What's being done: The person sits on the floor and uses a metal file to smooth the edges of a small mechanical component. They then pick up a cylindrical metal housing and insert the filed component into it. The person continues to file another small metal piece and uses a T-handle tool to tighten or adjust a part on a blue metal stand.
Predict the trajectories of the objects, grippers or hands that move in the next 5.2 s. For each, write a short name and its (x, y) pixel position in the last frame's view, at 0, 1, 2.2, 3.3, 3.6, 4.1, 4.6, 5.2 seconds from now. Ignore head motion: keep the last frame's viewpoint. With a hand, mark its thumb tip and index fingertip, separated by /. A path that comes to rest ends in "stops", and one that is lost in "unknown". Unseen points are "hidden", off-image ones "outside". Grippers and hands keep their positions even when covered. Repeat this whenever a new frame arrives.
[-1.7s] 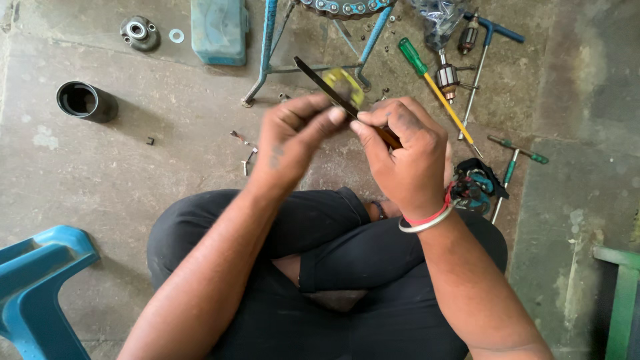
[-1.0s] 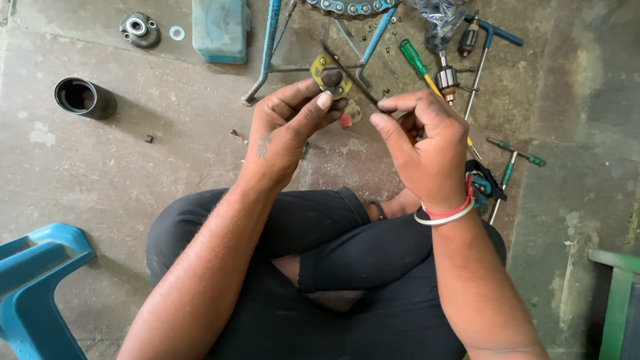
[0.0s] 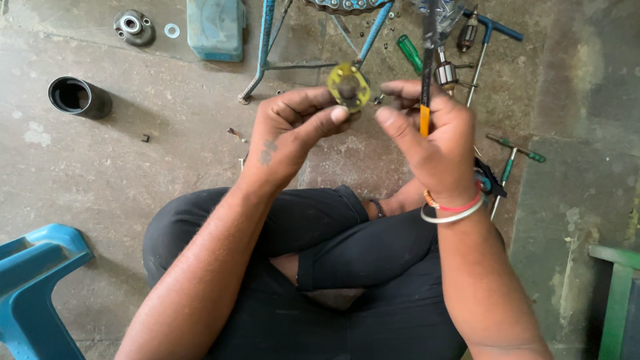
yellow brush holder plate: (348, 87) (370, 104) (365, 113) (378, 112) (377, 114) (372, 115) (371, 114) (365, 104)
orange and black hacksaw blade: (425, 103) (406, 121) (420, 104) (426, 103) (427, 103) (411, 110) (409, 113) (391, 125)
left hand: (339, 113)/(347, 96) (359, 132)/(363, 107) (355, 114)/(351, 114) (355, 127)/(363, 105) (356, 124)/(363, 105) (352, 124)/(345, 112) (354, 124)/(344, 110) (347, 116)/(346, 100)
right hand: (383, 114)/(388, 92) (379, 125)/(385, 110) (381, 112)/(383, 86) (396, 112)/(396, 99) (394, 115)/(399, 104) (392, 116)/(389, 110) (391, 115)/(385, 109) (385, 114)/(369, 119)

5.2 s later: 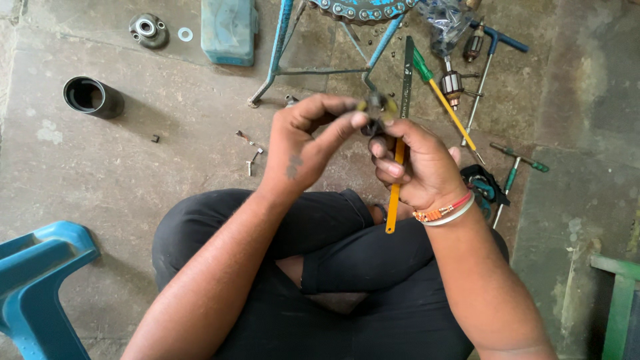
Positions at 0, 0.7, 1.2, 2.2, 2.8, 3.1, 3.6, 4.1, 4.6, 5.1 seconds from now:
yellow brush holder plate: (377, 110) (339, 67) (338, 67) (278, 19) outside outside outside outside outside outside
orange and black hacksaw blade: (402, 132) (345, 161) (338, 180) (337, 187) stops
left hand: (359, 121)/(359, 106) (325, 87)/(328, 73) (321, 86)/(325, 77) (285, 53)/(272, 24) outside outside outside outside outside outside
right hand: (395, 121)/(379, 125) (347, 166)/(350, 166) (346, 183)/(341, 178) (330, 164)/(333, 148) (317, 162)/(320, 144) (314, 161)/(315, 142) (311, 160)/(312, 141) (306, 161)/(307, 141) stops

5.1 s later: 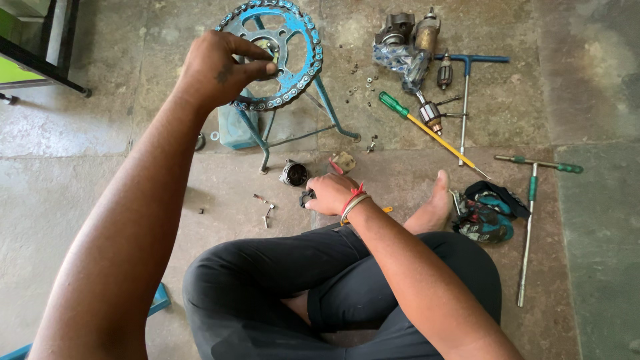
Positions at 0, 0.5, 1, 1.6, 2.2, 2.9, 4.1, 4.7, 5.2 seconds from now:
yellow brush holder plate: (264, 53) (265, 55) (261, 60) (260, 63) (259, 71) (261, 72) (265, 78) (259, 72) (264, 64)
green T-handle socket wrench: (528, 226) (528, 226) (528, 226) (528, 226) (528, 226) (528, 226) (528, 226) (528, 226) (552, 227)
left hand: (270, 70)/(263, 55) (263, 64)/(263, 58) (260, 77)/(261, 63) (251, 77)/(257, 67) (263, 90)/(257, 70) (272, 93)/(264, 60) (269, 96)/(261, 69) (267, 94)/(257, 59) (270, 80)/(262, 46)
right hand: (309, 206)/(310, 191) (310, 207)/(311, 192) (309, 207)/(310, 192) (310, 208)/(311, 192) (310, 209)/(312, 193) (312, 210)/(315, 198) (318, 210)/(322, 198) (542, 178)/(567, 177) (565, 253)/(558, 250)

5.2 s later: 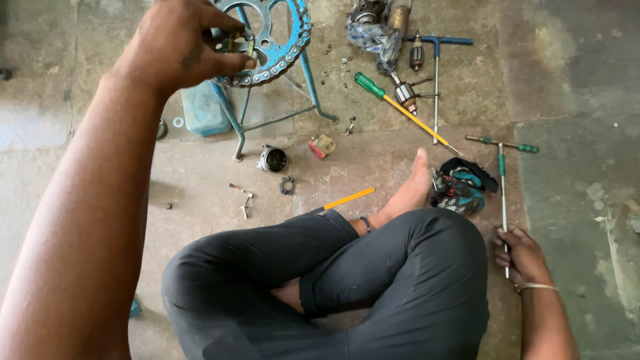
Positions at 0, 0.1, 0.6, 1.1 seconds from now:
green T-handle socket wrench: (504, 205) (510, 198) (328, 93) (314, 56)
right hand: (499, 227)/(493, 225) (515, 223)/(510, 214) (440, 140)/(425, 104) (415, 105)/(387, 65)

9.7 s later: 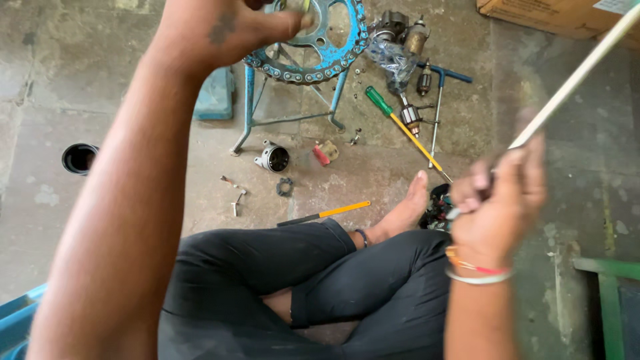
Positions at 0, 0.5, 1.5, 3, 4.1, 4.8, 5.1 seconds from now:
yellow brush holder plate: (298, 15) (372, 108) (381, 132) (304, 5) (306, 31) (313, 32) (311, 25)
green T-handle socket wrench: (570, 85) (450, 123) (435, 132) (449, 122) (434, 138) (436, 131) (444, 121)
left hand: (308, 20)/outside (332, 101)/(398, 68) (350, 137)/(400, 94) (295, 28)/outside (297, 38)/(307, 25) (305, 31)/(308, 17) (300, 21)/(302, 0)
right hand: (514, 155)/(526, 123) (447, 162)/(435, 144) (438, 166)/(425, 156) (442, 161)/(429, 144) (432, 166)/(416, 147) (431, 162)/(418, 145) (439, 161)/(425, 141)

